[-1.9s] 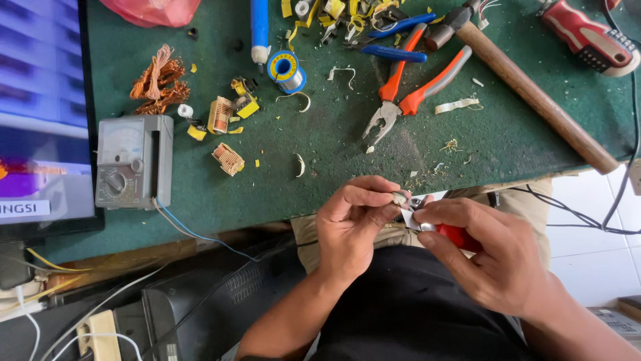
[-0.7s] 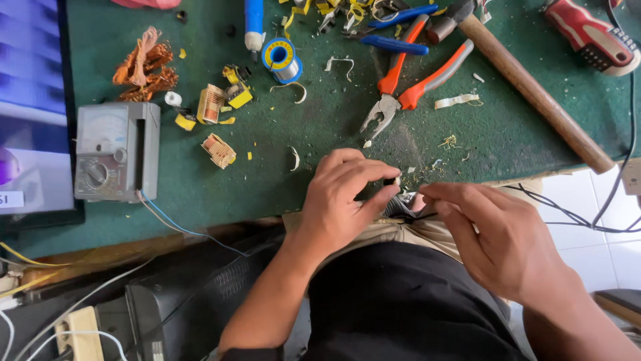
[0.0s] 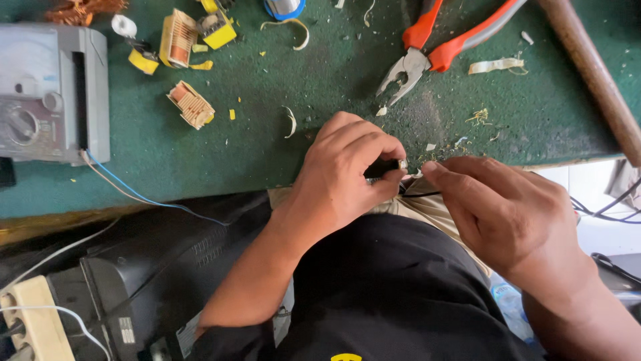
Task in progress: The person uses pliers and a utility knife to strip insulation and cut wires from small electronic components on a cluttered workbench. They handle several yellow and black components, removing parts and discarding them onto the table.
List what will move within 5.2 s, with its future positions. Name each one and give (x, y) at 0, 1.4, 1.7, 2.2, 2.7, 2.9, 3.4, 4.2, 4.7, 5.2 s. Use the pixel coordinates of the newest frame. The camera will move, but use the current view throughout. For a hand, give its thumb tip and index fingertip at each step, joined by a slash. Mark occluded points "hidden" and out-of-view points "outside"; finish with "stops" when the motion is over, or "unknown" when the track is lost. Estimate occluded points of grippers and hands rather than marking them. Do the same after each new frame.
red utility knife: hidden (509, 205) (532, 165) (579, 84) (619, 0) stops
blue-handled flush cutters: outside outside outside outside outside outside (510, 127) (439, 188) (438, 212) (440, 203)
small round black coil component: (401, 165) (409, 162) (407, 162) (403, 153) (389, 146) (381, 148) (375, 153) (397, 170) (418, 180) (406, 168)
left hand: (399, 164)/(398, 159) (405, 160)/(402, 157) (406, 156)/(405, 154) (408, 163)/(399, 154) (391, 159)/(383, 140) (384, 162)/(374, 155) (380, 172)/(373, 148) (402, 190)/(394, 167) (417, 190)/(404, 171) (407, 207)/(387, 164)
right hand: (445, 182)/(428, 172) (433, 178)/(430, 174) (441, 185)/(431, 176) (487, 77)/(471, 73) outside outside (546, 159)/(489, 103) (427, 207)/(452, 194) (458, 198)/(455, 241) (441, 212)/(424, 213)

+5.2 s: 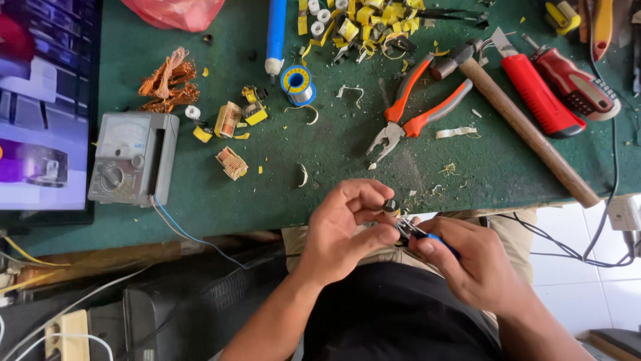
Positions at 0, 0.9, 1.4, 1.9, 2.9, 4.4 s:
blue-handled flush cutters: (425, 237) (434, 229) (431, 230) (429, 235) (435, 226) (461, 232)
small round black coil component: (392, 207) (380, 204) (387, 215) (389, 218) (378, 219) (383, 225)
thin tape-covered copper wire strand: hidden (395, 202) (404, 215) (404, 214) (398, 207) (415, 216)
left hand: (394, 236)/(378, 204) (381, 215)/(379, 196) (387, 226)/(385, 211) (395, 232)/(387, 213) (392, 233)/(384, 213) (386, 240)/(387, 219)
right hand: (424, 242)/(415, 248) (431, 244)/(430, 233) (423, 248)/(426, 234) (421, 245)/(440, 245) (427, 234)/(441, 239) (448, 234)/(466, 244)

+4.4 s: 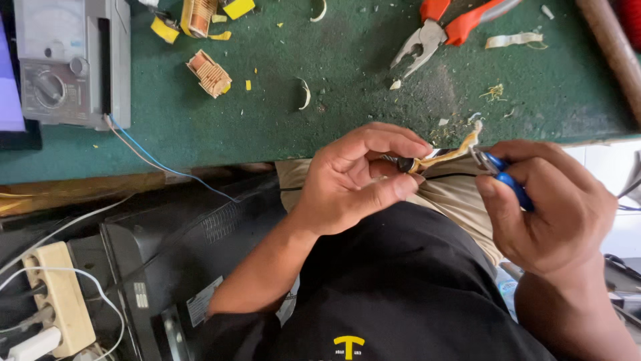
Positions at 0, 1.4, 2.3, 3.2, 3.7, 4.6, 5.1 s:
blue-handled flush cutters: (503, 174) (616, 64) outside stops
small round black coil component: (407, 163) (340, 91) outside outside stops
thin tape-covered copper wire strand: (451, 153) (388, 105) outside outside outside outside outside
left hand: (411, 183)/(417, 156) (346, 121)/(328, 88) outside outside outside outside outside
right hand: (490, 177)/(504, 189) (587, 61)/(603, 51) outside outside outside outside outside

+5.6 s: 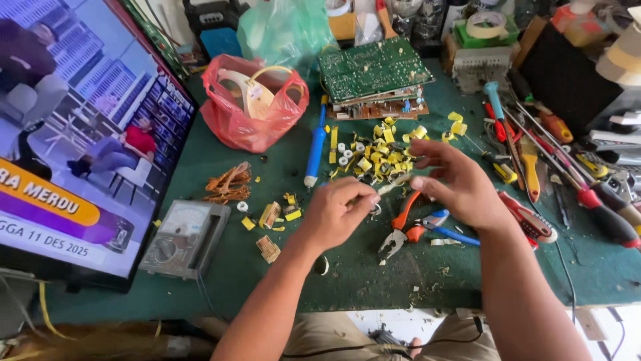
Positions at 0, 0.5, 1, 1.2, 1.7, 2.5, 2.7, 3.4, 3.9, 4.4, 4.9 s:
red utility knife: (498, 213) (498, 213) (498, 213) (498, 213) (498, 213) (498, 213) (498, 213) (541, 201) (523, 233) (503, 269) (481, 308)
thin tape-covered copper wire strand: (389, 188) (414, 282) (397, 274) (414, 292) (411, 286) (402, 291) (421, 296) (425, 285) (428, 290) (424, 302) (385, 325)
curled pale yellow tape scrap: hidden hidden hidden hidden (493, 266) (436, 264) (436, 264) (436, 264) (436, 264) (438, 275) (388, 260)
left hand: (375, 196)/(380, 198) (412, 282)/(412, 286) (375, 280)/(381, 291) (393, 296)/(396, 303) (382, 294)/(388, 302) (382, 314)/(387, 318) (396, 327)/(406, 324) (418, 317)/(425, 317) (420, 316)/(428, 320) (412, 324)/(417, 329) (371, 360)/outside
right hand: (412, 186)/(415, 146) (426, 279)/(419, 276) (493, 288)/(490, 281) (448, 292)/(436, 268) (509, 255)/(506, 246) (469, 244)/(469, 243) (448, 242)/(452, 224) (551, 211)/(545, 201) (455, 322)/(444, 301) (455, 318)/(439, 300) (474, 312)/(468, 288)

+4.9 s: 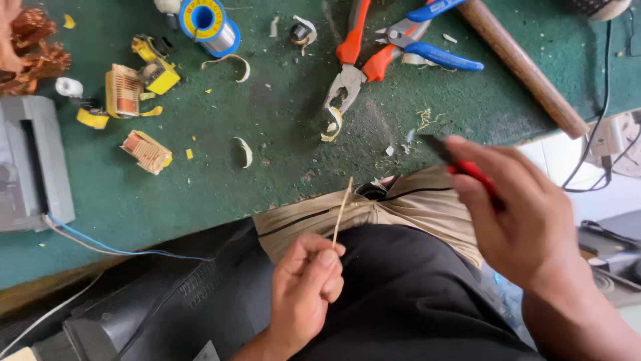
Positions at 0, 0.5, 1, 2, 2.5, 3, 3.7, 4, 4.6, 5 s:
red utility knife: (476, 175) (444, 190) (413, 186) (419, 176) (453, 171) (416, 178) (408, 186) (414, 178) (423, 163) (417, 154)
thin tape-covered copper wire strand: (343, 209) (379, 150) (376, 171) (372, 181) (365, 175) (376, 154) stops
left hand: (329, 255)/(338, 256) (371, 194)/(379, 193) (364, 211)/(368, 217) (357, 225)/(359, 228) (352, 219)/(356, 221) (362, 196)/(371, 197) stops
right hand: (461, 177)/(456, 144) (418, 179)/(421, 170) (392, 172)/(409, 183) (394, 163)/(417, 175) (421, 148)/(430, 154) (390, 159)/(396, 166) (376, 172)/(393, 180) (384, 165)/(395, 170) (391, 146)/(409, 159) (387, 141)/(407, 151)

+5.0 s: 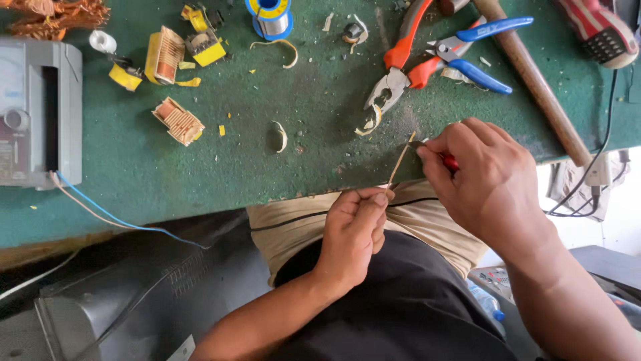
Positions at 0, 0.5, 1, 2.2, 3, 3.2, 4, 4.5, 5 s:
red utility knife: (451, 162) (466, 158) (437, 205) hidden (625, 75) stops
thin tape-covered copper wire strand: (402, 157) (396, 179) (411, 159) (318, 174) (397, 214) (397, 214) (410, 216) (398, 225) (417, 236)
left hand: (382, 196)/(391, 198) (375, 227)/(375, 224) (398, 198)/(383, 212) (297, 218)/(295, 222) (368, 227)/(372, 231) (365, 243)/(377, 244) (395, 232)/(406, 228) (387, 236)/(394, 234) (398, 251)/(402, 240)
right hand: (424, 147)/(442, 158) (445, 142)/(462, 150) (416, 190)/(424, 192) unknown

